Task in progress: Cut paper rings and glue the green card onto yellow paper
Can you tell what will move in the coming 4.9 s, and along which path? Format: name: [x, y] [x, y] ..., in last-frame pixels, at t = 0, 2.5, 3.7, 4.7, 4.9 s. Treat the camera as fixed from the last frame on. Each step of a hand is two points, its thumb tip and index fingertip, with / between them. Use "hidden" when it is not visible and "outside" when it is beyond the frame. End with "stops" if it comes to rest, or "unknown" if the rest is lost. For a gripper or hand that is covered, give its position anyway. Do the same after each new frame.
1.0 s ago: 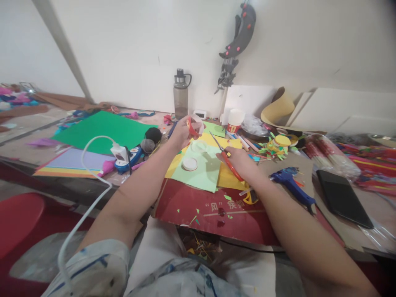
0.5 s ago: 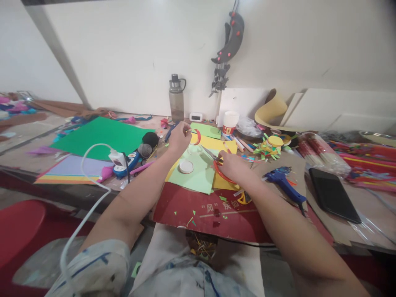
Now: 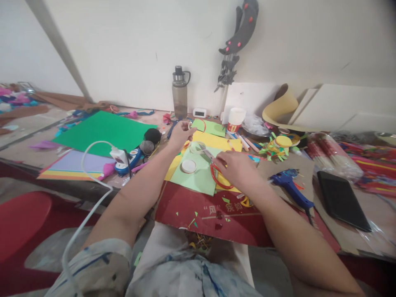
scissors with red and yellow handles: [215, 163] [204, 171] [229, 148] hidden hidden
red patterned paper ring: [199, 126] [188, 120] [196, 125] [192, 121] [198, 126]
white paper ring: [197, 148] [197, 148] [197, 148] [212, 132] [217, 128]
left hand: [199, 128]/[190, 126] [186, 118]/[181, 118] [192, 125]/[189, 120] [194, 124]/[191, 122] [206, 131]/[201, 128]
right hand: [214, 160]/[217, 164] [220, 210]/[230, 218] [235, 157]/[235, 149] [216, 142]/[212, 143] [221, 140]/[216, 141]

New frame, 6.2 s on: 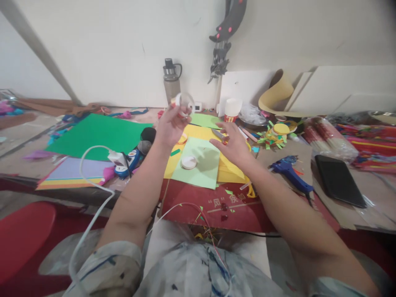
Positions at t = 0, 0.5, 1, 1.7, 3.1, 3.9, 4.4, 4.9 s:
scissors with red and yellow handles: [222, 138] [222, 138] [222, 138] hidden [226, 140] [235, 130] [235, 135] [237, 132]
red patterned paper ring: [182, 139] [180, 141] [201, 129] [214, 135] [198, 116] [200, 120] [213, 131] [213, 125]
white paper ring: [185, 105] [168, 101] [181, 122] [194, 139] [192, 139] hidden hidden hidden
left hand: [181, 101]/[181, 104] [163, 95]/[166, 95] [186, 116]/[185, 120] [195, 145]/[195, 142] [201, 122]/[198, 106] [193, 106]/[198, 115] [207, 117]/[211, 132] [208, 120]/[205, 129]
right hand: [211, 141]/[214, 126] [184, 143]/[181, 142] [210, 123]/[210, 128] [216, 140]/[216, 143] [234, 146]/[232, 136] [221, 133]/[228, 116] [214, 134]/[221, 121] [223, 127]/[225, 122]

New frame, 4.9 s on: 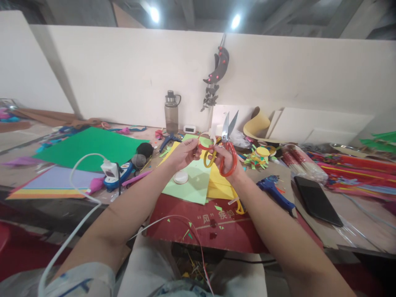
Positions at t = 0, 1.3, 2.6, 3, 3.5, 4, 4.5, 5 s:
scissors with red and yellow handles: [223, 146] [220, 150] [218, 154] [217, 152] [213, 153] [207, 156] stops
red patterned paper ring: [205, 142] [205, 145] [211, 155] [195, 146] [193, 146] [188, 142] stops
left hand: [201, 138]/[198, 146] [200, 142]/[197, 135] [210, 150]/[207, 151] [205, 146]/[198, 145] [200, 139]/[192, 139] [186, 135]/[185, 132] stops
right hand: [214, 144]/[216, 142] [212, 144]/[212, 145] [203, 154]/[208, 152] [207, 147]/[211, 148] [201, 154]/[208, 146] [205, 159]/[202, 152] stops

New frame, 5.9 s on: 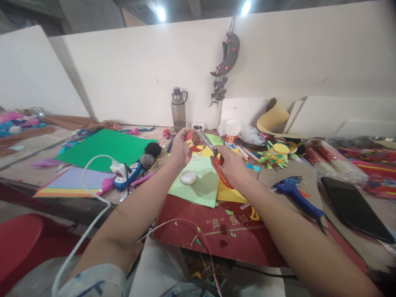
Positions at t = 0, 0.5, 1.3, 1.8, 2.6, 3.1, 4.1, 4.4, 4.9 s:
red patterned paper ring: [196, 142] [195, 142] [194, 141] [193, 140] [192, 139] [190, 136] [192, 139] stops
left hand: [196, 128]/[192, 132] [200, 127]/[193, 134] [203, 132]/[193, 134] [202, 131]/[194, 134] [201, 131]/[194, 135] [195, 127]/[189, 130] [201, 130]/[192, 136] stops

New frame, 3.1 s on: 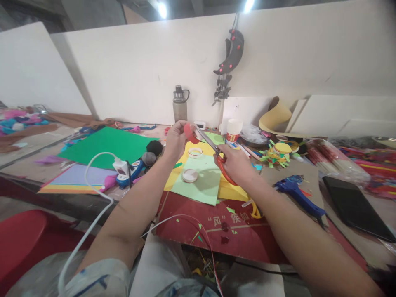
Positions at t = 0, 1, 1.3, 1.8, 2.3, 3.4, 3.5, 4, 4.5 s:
left hand: [197, 124]/[192, 128] [204, 127]/[194, 134] stops

